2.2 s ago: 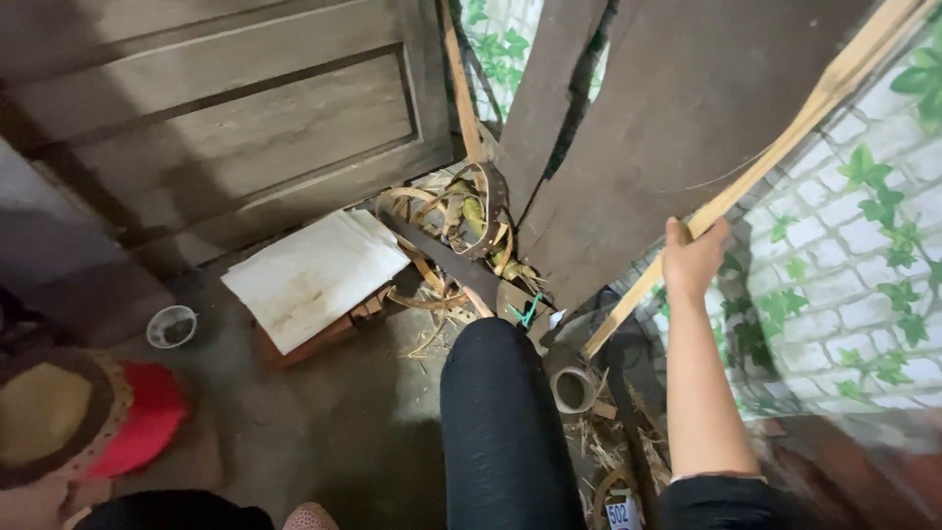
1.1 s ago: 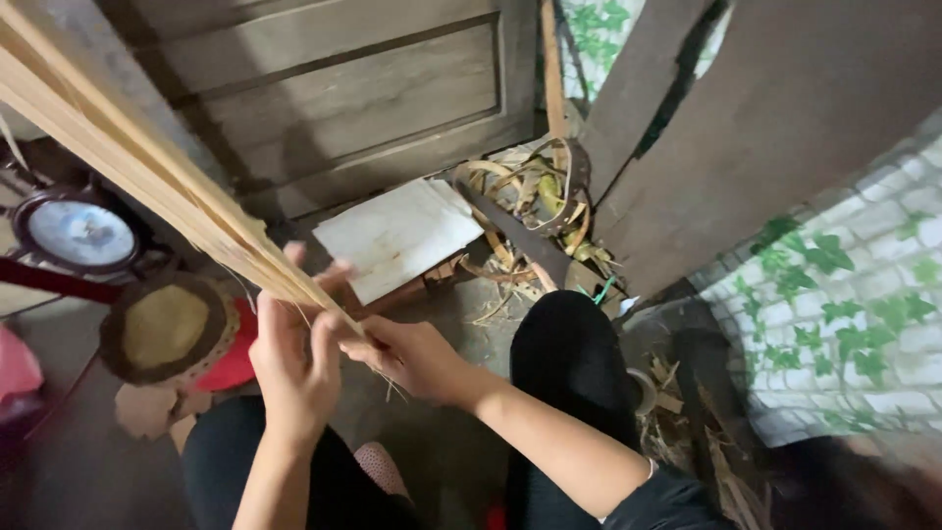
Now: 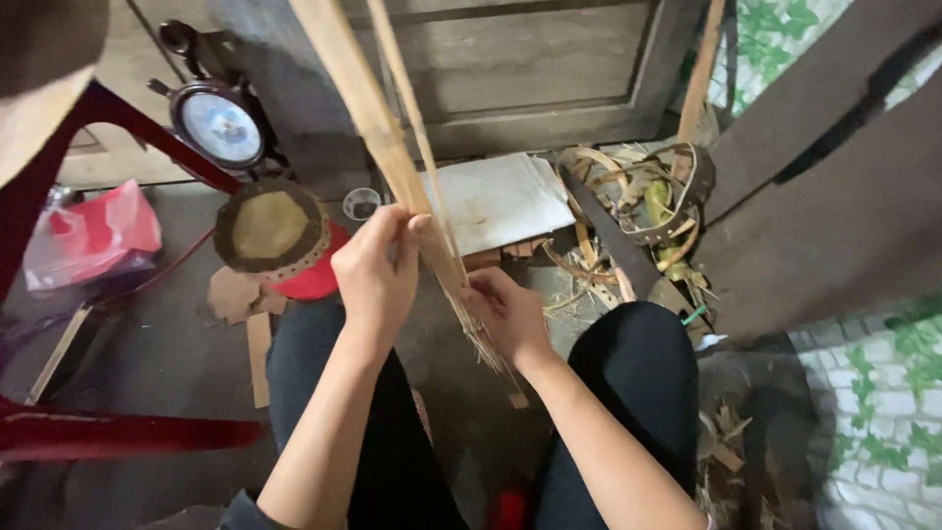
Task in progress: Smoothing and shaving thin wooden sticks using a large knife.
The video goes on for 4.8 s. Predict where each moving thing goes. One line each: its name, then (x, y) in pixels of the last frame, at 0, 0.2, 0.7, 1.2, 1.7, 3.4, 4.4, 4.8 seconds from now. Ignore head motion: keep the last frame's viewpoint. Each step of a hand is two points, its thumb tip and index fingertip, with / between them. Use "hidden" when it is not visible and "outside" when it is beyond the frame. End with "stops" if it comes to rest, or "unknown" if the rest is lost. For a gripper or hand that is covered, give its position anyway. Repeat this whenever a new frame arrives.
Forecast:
wide bamboo slat: (390, 155) (416, 164) (508, 187) (504, 188) (503, 221) (183, 235) (383, 174) (390, 167)
thin bamboo stick: hidden hidden hidden hidden hidden (500, 278) (510, 321) (483, 354)
left hand: (424, 218)/(415, 225) (408, 222)/(403, 239) (497, 296)/(506, 305) (513, 143)/(519, 222) (397, 385)/(403, 418) (181, 250)/(219, 307) (389, 174)/(396, 225) (398, 157)/(401, 202)
right hand: (460, 289)/(461, 281) (472, 282)/(474, 277) (531, 247)/(543, 236) (767, 434)/(790, 442) (750, 462)/(755, 469) (553, 403)/(558, 454) (517, 353)/(514, 404) (501, 408)/(503, 454)

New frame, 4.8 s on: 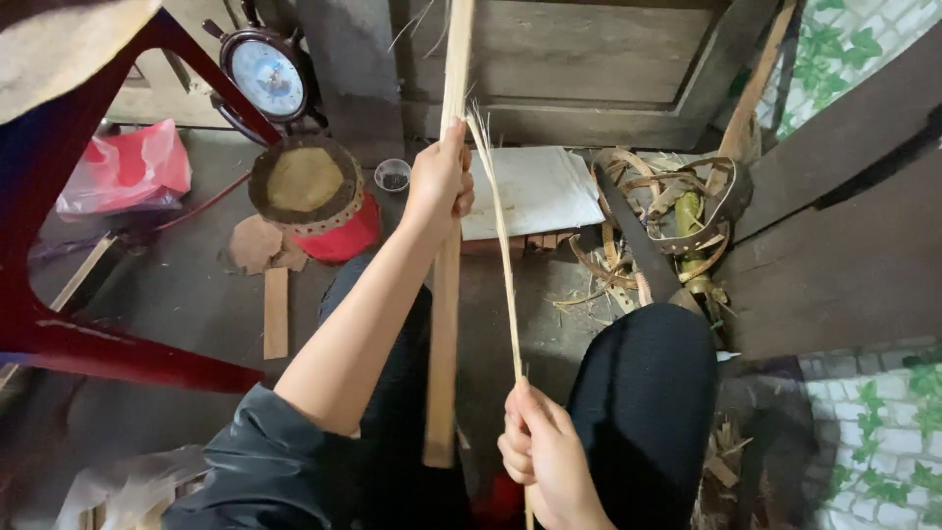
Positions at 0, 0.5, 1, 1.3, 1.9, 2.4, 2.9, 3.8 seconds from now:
wide bamboo slat: (452, 125) (476, 119) (544, 184) (561, 227) (555, 231) (596, 218) (647, 222) (688, 205)
thin bamboo stick: (514, 324) (605, 303) (629, 386) (604, 429) hidden hidden (646, 466) (690, 414)
left hand: (461, 117)/(458, 162) (482, 120)/(460, 176) (529, 205)/(515, 255) (542, 254)/(527, 302) (548, 259)/(541, 305) (579, 248)/(571, 290) (615, 265)/(607, 296) (626, 286)/(623, 313)
right hand: (526, 378)/(523, 422) (626, 368)/(608, 377) (592, 255)/(583, 248) (566, 265)/(553, 301) (566, 270)/(560, 288) (592, 263)/(594, 278) (643, 278)/(643, 310) (722, 232)/(677, 275)

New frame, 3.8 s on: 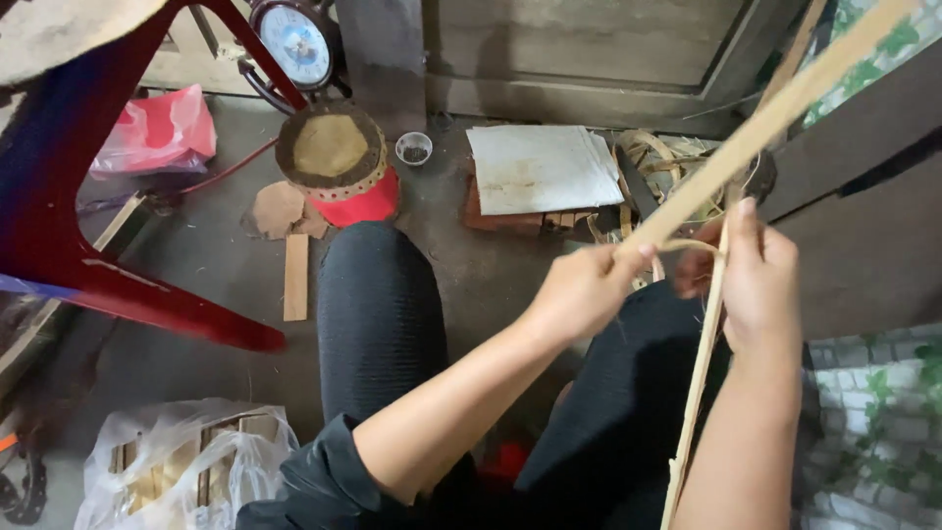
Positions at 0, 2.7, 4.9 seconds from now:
thin bamboo stick: (701, 375) (750, 189) (507, 75)
large curved knife: (767, 408) (767, 408) (830, 206)
left hand: (648, 246)/(641, 277) (632, 310)/(643, 318) (455, 211)/(483, 226)
right hand: (745, 200)/(697, 242) outside (770, 347)/(757, 348)

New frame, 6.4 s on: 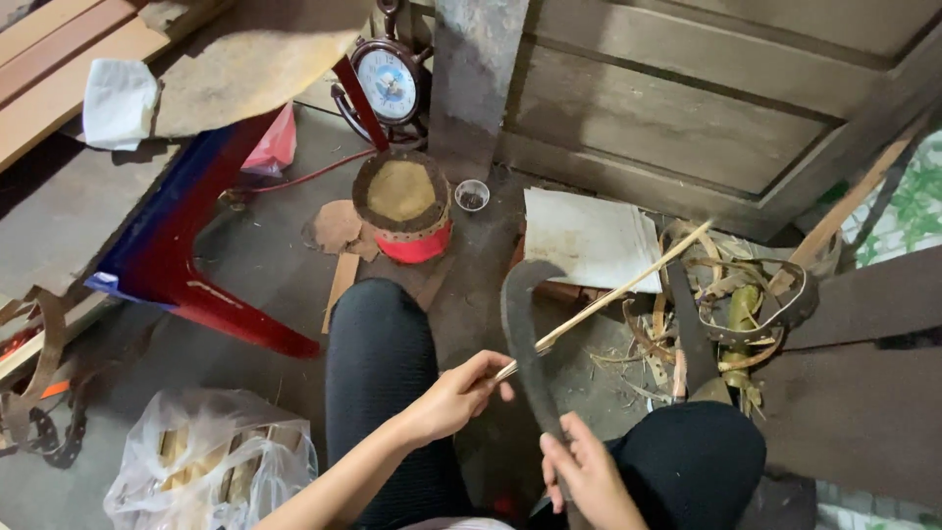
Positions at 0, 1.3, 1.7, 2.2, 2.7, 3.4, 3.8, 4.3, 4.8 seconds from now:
thin bamboo stick: (589, 311) (562, 320) (562, 325) (567, 349) (558, 351) (566, 345) (554, 343) (552, 323) (538, 321)
large curved knife: (521, 331) (592, 317) (590, 319) (528, 330) (594, 329) (532, 347) (526, 336) (532, 324) (579, 321)
left hand: (495, 380)/(513, 374) (489, 376)/(472, 380) (496, 376)/(478, 380) (506, 383)/(490, 385) (502, 381)/(489, 383) (508, 378)/(491, 383) (496, 375)/(476, 384) (487, 354)/(470, 366) (479, 356)/(474, 361)
right hand: (541, 441)/(550, 448) (587, 418)/(595, 450) (585, 420)/(591, 453) (536, 431)/(544, 455) (583, 422)/(598, 452) (533, 452)/(542, 474) (528, 437)/(542, 464) (538, 431)/(545, 431) (578, 437)/(556, 419)

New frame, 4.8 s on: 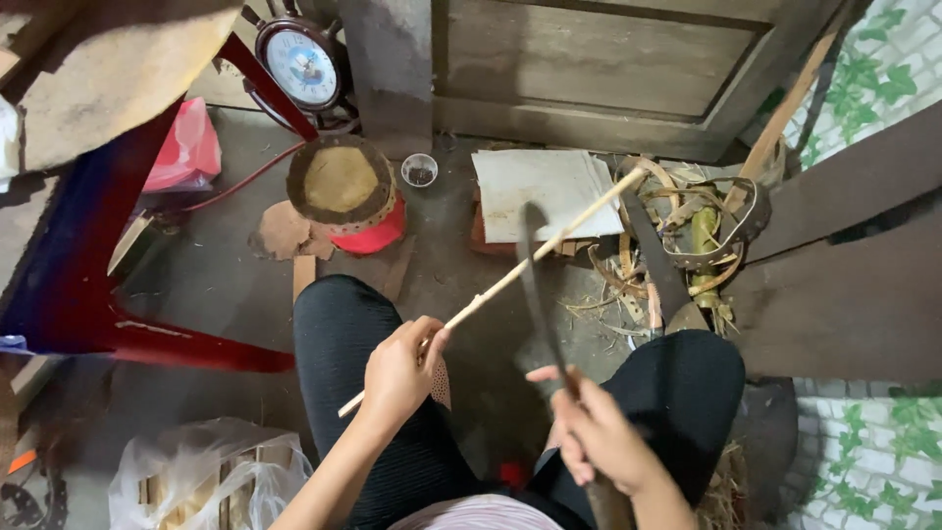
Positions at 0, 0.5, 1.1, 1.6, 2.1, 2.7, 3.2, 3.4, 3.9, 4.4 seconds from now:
thin bamboo stick: (497, 287) (499, 317) (492, 350) (514, 351) (538, 337) (517, 328) (504, 375) (483, 356) stops
large curved knife: (533, 280) (470, 316) (463, 339) (478, 349) (482, 348) (458, 357) (523, 336) (505, 345) (565, 311) (457, 361)
left hand: (444, 335)/(441, 341) (450, 354)/(437, 368) (448, 381)/(438, 399) (465, 381)/(451, 395) (487, 382)/(481, 369) (458, 386)/(464, 397) (452, 425)/(442, 455) (441, 406)/(442, 430) (444, 410)/(445, 433) (441, 394)/(444, 398)
right hand: (556, 394)/(532, 380) (503, 425)/(522, 396) (490, 427)/(512, 385) (509, 402)/(512, 362) (507, 388)/(506, 357) (477, 426)/(502, 393) (525, 401)/(551, 397) (512, 411)/(529, 408) (559, 370)/(578, 376) (484, 442)/(504, 422)

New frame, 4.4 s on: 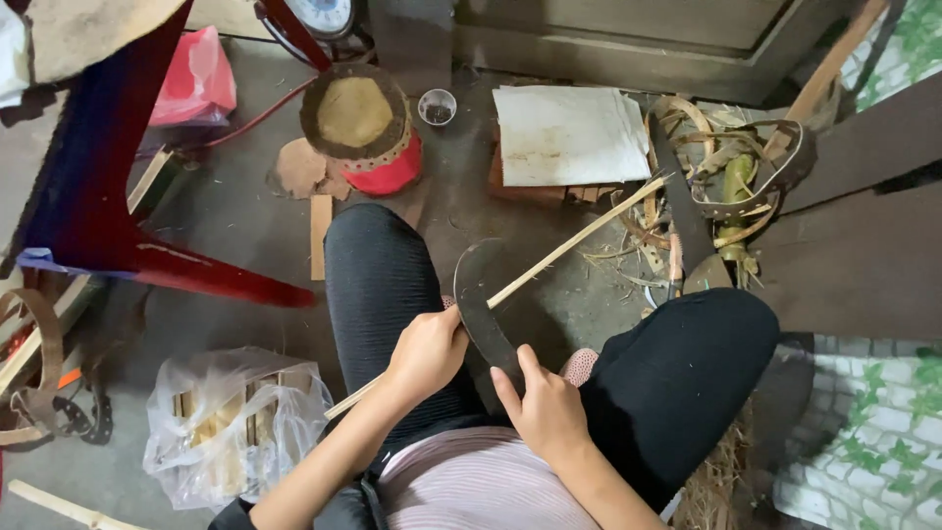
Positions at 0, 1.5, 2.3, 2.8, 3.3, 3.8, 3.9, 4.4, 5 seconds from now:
thin bamboo stick: (503, 294) (485, 295) (486, 278) (462, 319) (413, 300) (475, 277) (475, 276) (452, 287) (433, 295)
large curved knife: (473, 297) (464, 289) (472, 283) (558, 244) (605, 221) (463, 275) (463, 275) (526, 236) (631, 205)
left hand: (456, 328)/(459, 331) (449, 324)/(443, 335) (453, 304)/(452, 316) (429, 341)/(453, 313) (396, 316)/(404, 309) (448, 302)/(451, 293) (447, 303)/(451, 293) (441, 304)/(441, 298) (422, 303)/(422, 306)
right hand: (496, 375)/(517, 358) (490, 365)/(524, 351) (493, 353)/(515, 348) (559, 290)/(579, 287) (600, 268)/(602, 297) (482, 347)/(510, 341) (481, 344)/(512, 342) (537, 300)/(552, 317) (623, 251)/(622, 285)

